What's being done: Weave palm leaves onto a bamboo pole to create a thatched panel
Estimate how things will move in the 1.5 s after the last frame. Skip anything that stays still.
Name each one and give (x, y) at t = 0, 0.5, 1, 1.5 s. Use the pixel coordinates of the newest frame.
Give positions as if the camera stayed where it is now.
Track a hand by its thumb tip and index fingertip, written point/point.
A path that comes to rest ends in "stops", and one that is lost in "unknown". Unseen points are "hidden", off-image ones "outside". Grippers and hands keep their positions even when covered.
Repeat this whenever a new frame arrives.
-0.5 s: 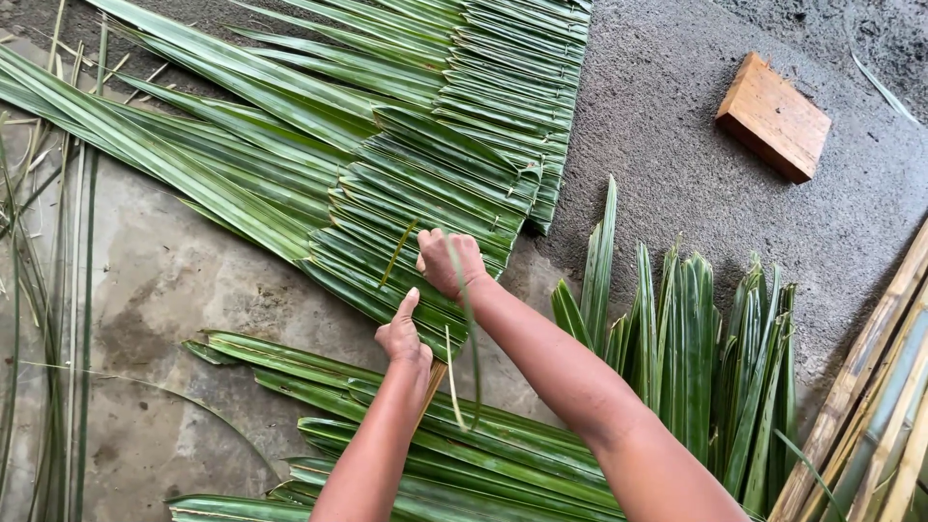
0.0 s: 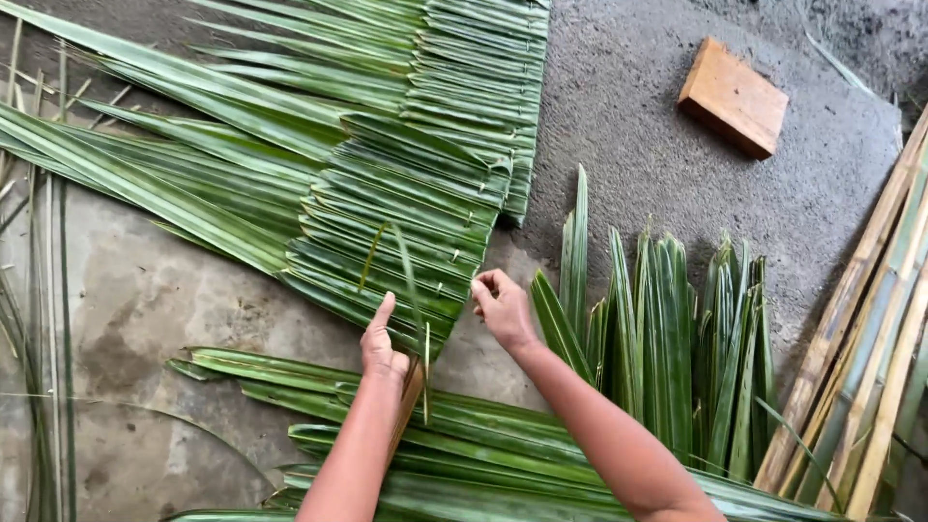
thin green stitching strip: (415, 302) (437, 283) (448, 204) (415, 224)
left hand: (399, 293)/(395, 306) (408, 308)/(401, 329) (402, 304)/(385, 340) (396, 295)/(393, 308)
right hand: (473, 287)/(470, 285) (421, 324)/(427, 361) (408, 344)/(426, 378) (437, 329)/(419, 290)

